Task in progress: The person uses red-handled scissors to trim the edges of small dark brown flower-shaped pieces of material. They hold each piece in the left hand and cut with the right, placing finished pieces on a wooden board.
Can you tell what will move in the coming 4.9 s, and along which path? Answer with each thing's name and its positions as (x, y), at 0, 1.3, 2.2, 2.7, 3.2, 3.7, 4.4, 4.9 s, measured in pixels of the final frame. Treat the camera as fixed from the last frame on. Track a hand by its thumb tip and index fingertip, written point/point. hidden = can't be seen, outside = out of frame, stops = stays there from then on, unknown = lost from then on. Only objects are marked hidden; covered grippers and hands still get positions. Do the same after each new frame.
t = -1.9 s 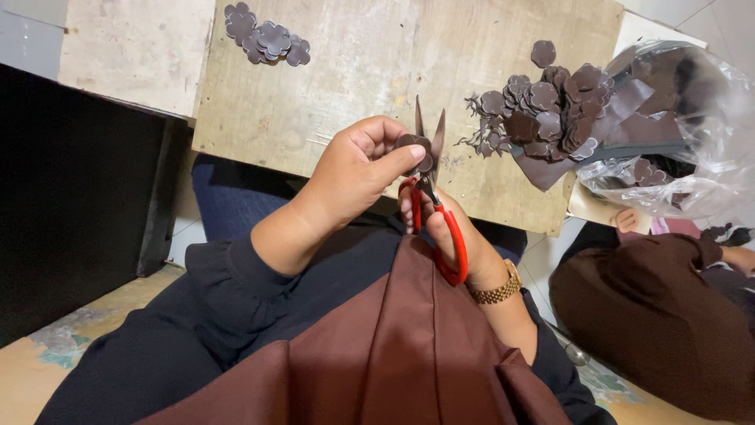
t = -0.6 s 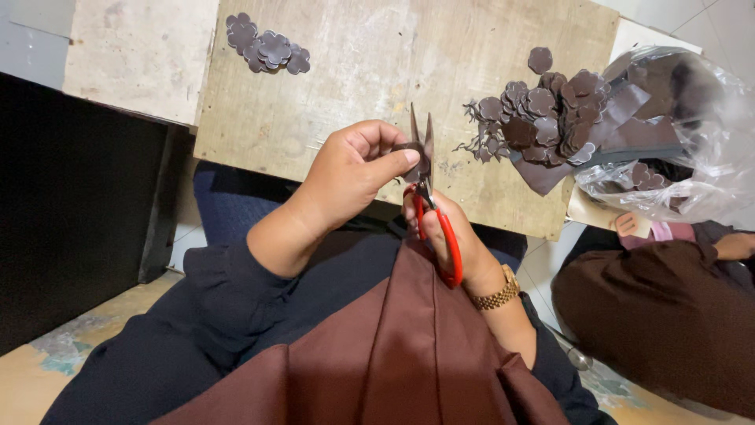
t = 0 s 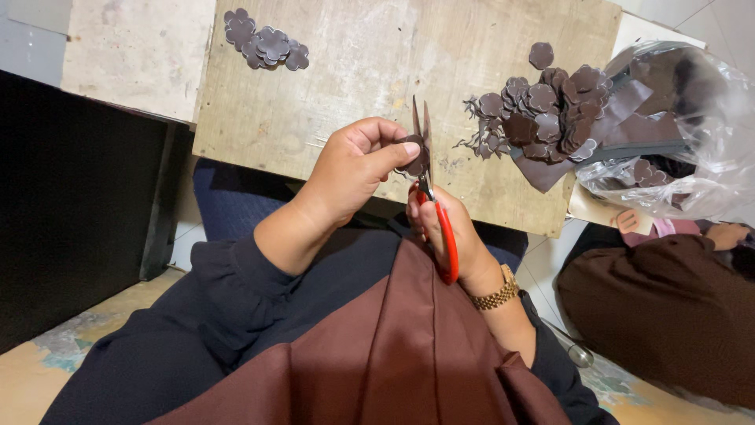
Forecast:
red-handled scissors: (426, 190) (430, 185) (427, 184) (428, 184) (428, 185) (434, 182) (442, 170) (436, 175)
dark brown flower-shaped piece: (410, 155) (411, 141) (408, 143) (406, 142) (407, 144) (407, 143) (396, 128) (404, 119)
left hand: (413, 148)/(412, 143) (411, 132)/(410, 140) (410, 135)/(409, 139) (407, 135)/(407, 138) (409, 137)/(409, 140) (408, 134)/(412, 137) (403, 134)/(406, 130) (409, 130)/(411, 128)
right hand: (427, 205)/(412, 215) (432, 200)/(408, 194) (429, 200)/(406, 200) (431, 198)/(415, 214) (430, 198)/(414, 214) (439, 193)/(419, 214) (414, 194)/(423, 188) (414, 203)/(413, 187)

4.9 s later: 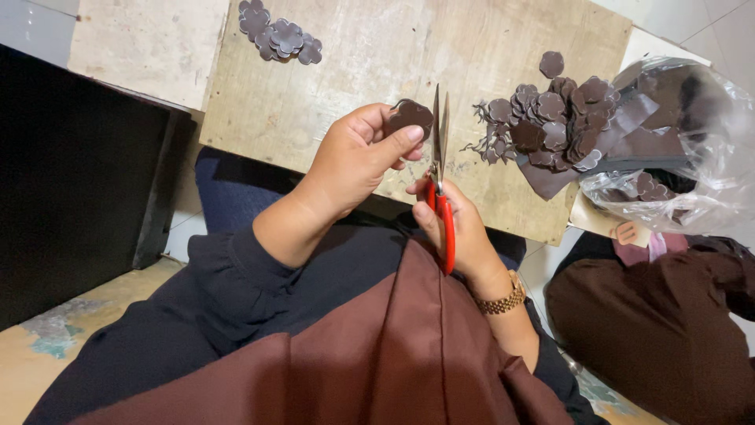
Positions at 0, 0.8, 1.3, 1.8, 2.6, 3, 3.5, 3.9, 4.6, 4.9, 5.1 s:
red-handled scissors: (439, 181) (436, 190) (433, 191) (433, 192) (428, 194) stops
dark brown flower-shaped piece: (409, 120) (418, 133) (415, 135) (416, 138) (410, 139) (407, 138) (408, 139) (406, 144) stops
left hand: (414, 132)/(416, 130) (421, 144)/(419, 146) (417, 145)/(416, 147) (417, 148)/(416, 146) (413, 151)/(407, 134) (406, 145)/(401, 134) (404, 143)/(403, 132) (404, 156)/(394, 130) (405, 149)/(397, 135) (408, 152)/(400, 143) (407, 154)/(402, 149)
right hand: (415, 208)/(414, 191) (447, 226)/(413, 197) (438, 222)/(409, 201) (441, 216)/(415, 215) (439, 220)/(408, 212) (437, 222)/(408, 218) (436, 219)/(410, 223) (435, 230)/(401, 217) (437, 230)/(401, 210) (439, 234)/(399, 204) (442, 234)/(400, 200)

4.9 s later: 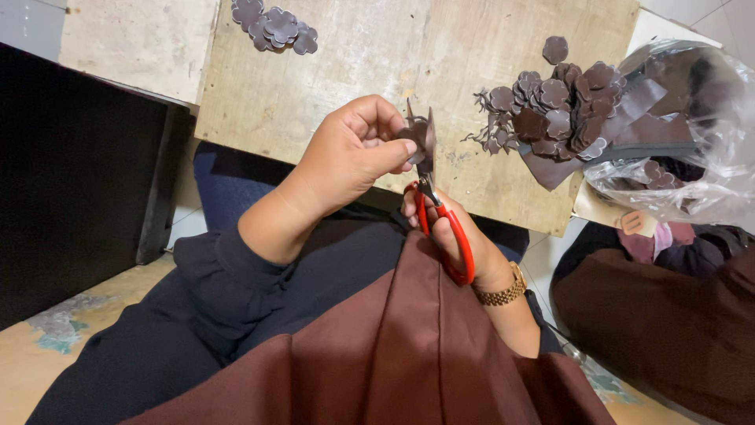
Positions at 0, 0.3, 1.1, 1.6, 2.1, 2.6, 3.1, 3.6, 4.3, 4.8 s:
dark brown flower-shaped piece: (412, 139) (413, 139) (417, 141) (420, 150) (425, 146) (419, 151) (419, 150) (423, 154) (415, 148) (424, 153)
left hand: (410, 144)/(402, 135) (409, 147)/(403, 141) (422, 143)/(422, 140) (420, 146)/(424, 142) (423, 138)/(426, 140) (415, 144)/(420, 146) (419, 146)/(420, 144) (422, 149)/(422, 152) (416, 144)/(415, 144) (421, 149)/(420, 148)
right hand: (442, 226)/(402, 197) (445, 226)/(403, 193) (449, 217)/(407, 198) (453, 219)/(406, 194) (457, 221)/(408, 188) (447, 222)/(406, 188) (447, 212)/(406, 180) (447, 212)/(407, 183) (435, 202)/(414, 205) (456, 219)/(403, 197)

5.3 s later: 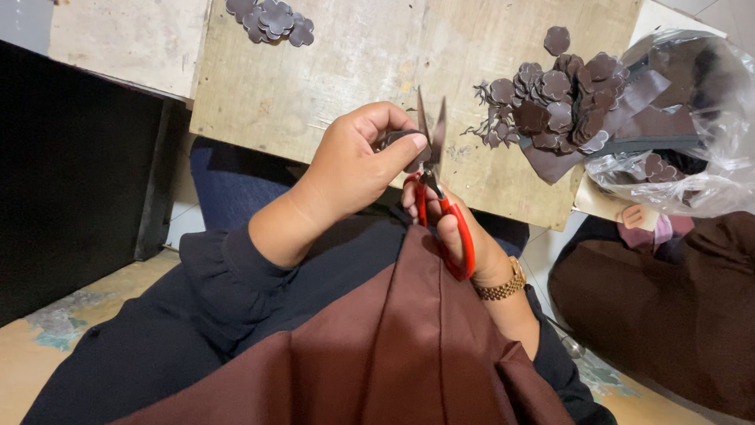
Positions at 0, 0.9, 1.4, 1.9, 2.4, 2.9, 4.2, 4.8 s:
red-handled scissors: (429, 183) (431, 180) (441, 180) (430, 176) (430, 178) (430, 177) (447, 155) (435, 166)
dark brown flower-shaped piece: (409, 148) (420, 148) (429, 144) (421, 146) (412, 145) (412, 142) (403, 106) (414, 107)
left hand: (416, 142)/(413, 141) (417, 137)/(418, 137) (428, 130)/(427, 129) (418, 131)/(418, 130) (415, 131)/(415, 130) (415, 127)/(415, 125) (406, 107)/(405, 99) (420, 113)/(415, 85)
right hand: (447, 231)/(397, 190) (450, 217)/(403, 177) (455, 215)/(408, 171) (441, 202)/(403, 176) (441, 201)/(412, 202) (435, 196)/(416, 208) (419, 178)/(423, 171) (450, 201)/(416, 167)

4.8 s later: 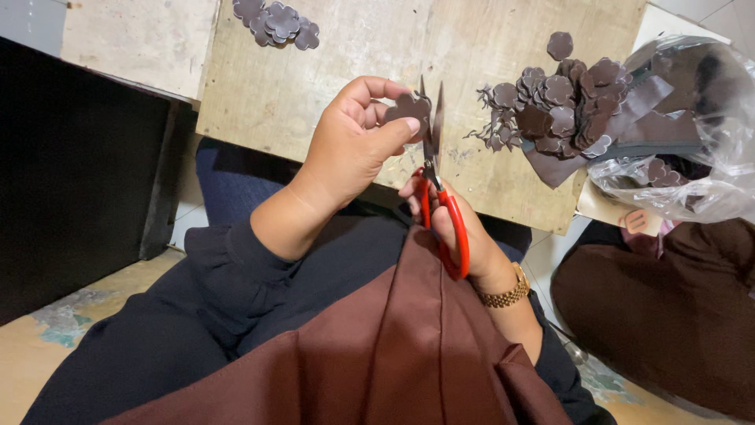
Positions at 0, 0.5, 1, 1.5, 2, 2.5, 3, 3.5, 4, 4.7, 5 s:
dark brown flower-shaped piece: (409, 117) (406, 113) (408, 113) (407, 115) (403, 116) (406, 117) (406, 123) (405, 119) (405, 123) (406, 132) (406, 135)
left hand: (415, 123)/(410, 94) (411, 124)/(403, 84) (411, 125)/(403, 86) (409, 124)/(401, 83) (405, 127)/(393, 80) (407, 132)/(391, 84) (407, 134)/(389, 88) (407, 130)/(388, 81) (407, 135)/(391, 81) (407, 138)/(402, 133) (410, 141)/(408, 135)
right hand: (446, 213)/(413, 177) (437, 207)/(408, 176) (435, 200)/(410, 199) (436, 203)/(413, 203) (428, 206)/(414, 214) (434, 211)/(411, 208) (436, 210)/(407, 202) (431, 205)/(413, 207) (431, 208)/(403, 202) (437, 213)/(399, 190) (442, 216)/(400, 190)

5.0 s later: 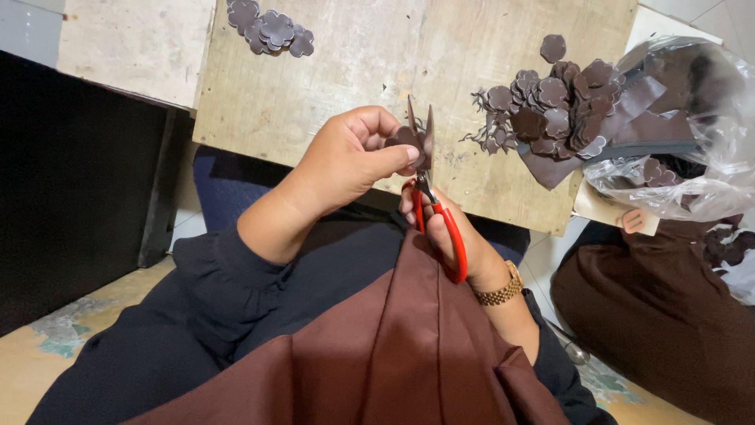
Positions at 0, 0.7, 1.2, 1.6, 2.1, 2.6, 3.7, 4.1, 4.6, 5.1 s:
dark brown flower-shaped piece: (406, 145) (414, 147) (415, 152) (420, 154) (421, 156) (415, 153) (424, 149) (423, 153) (424, 153) (418, 154)
left hand: (409, 150)/(407, 145) (420, 148)/(420, 134) (412, 148)/(412, 142) (416, 151)/(418, 147) (417, 147)/(421, 151) (414, 141)/(418, 141) (424, 140)/(426, 137) (422, 143)/(425, 141) (420, 143)/(424, 143) (415, 143)/(421, 142)
right hand: (440, 221)/(400, 196) (439, 221)/(402, 184) (443, 223)/(406, 189) (448, 222)/(407, 191) (446, 228)/(407, 195) (438, 224)/(403, 191) (448, 216)/(410, 185) (448, 216)/(409, 196) (451, 218)/(406, 199) (444, 213)/(414, 214)

